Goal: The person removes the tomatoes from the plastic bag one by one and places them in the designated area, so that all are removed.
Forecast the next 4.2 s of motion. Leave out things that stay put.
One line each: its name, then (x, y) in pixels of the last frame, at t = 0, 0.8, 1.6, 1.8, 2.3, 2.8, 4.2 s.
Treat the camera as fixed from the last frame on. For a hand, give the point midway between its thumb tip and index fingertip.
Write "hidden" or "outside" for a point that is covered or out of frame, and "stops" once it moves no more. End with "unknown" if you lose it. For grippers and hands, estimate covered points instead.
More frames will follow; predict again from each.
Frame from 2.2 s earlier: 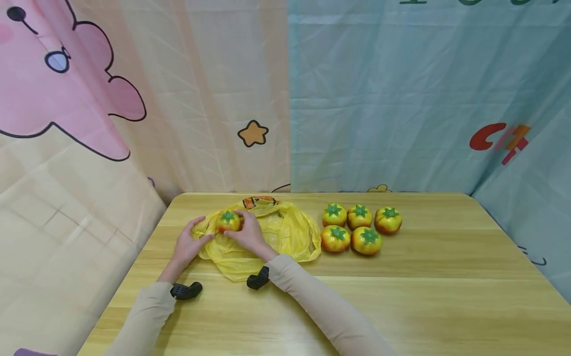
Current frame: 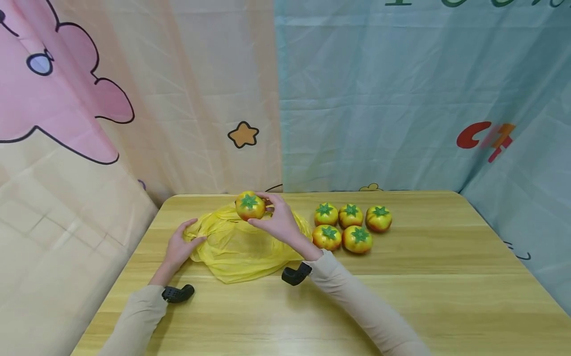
yellow-red tomato with green top: (250, 206) (276, 207) (309, 208) (320, 211) (349, 213) (372, 219) (387, 245)
right hand: (248, 207) (276, 208) (309, 209) (320, 212) (350, 214) (375, 220) (391, 247)

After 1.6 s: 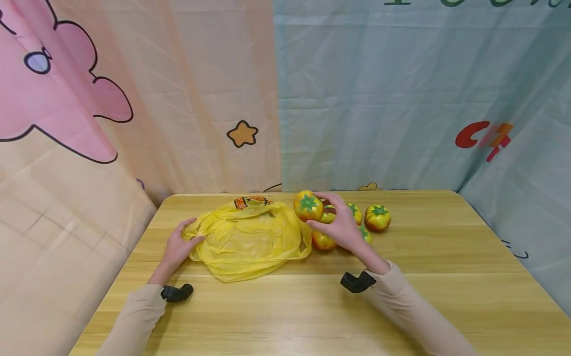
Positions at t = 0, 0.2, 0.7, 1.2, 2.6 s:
yellow-red tomato with green top: (308, 207) (320, 210) (348, 212) (371, 218) (386, 244)
right hand: (309, 208) (320, 212) (349, 213) (374, 219) (390, 246)

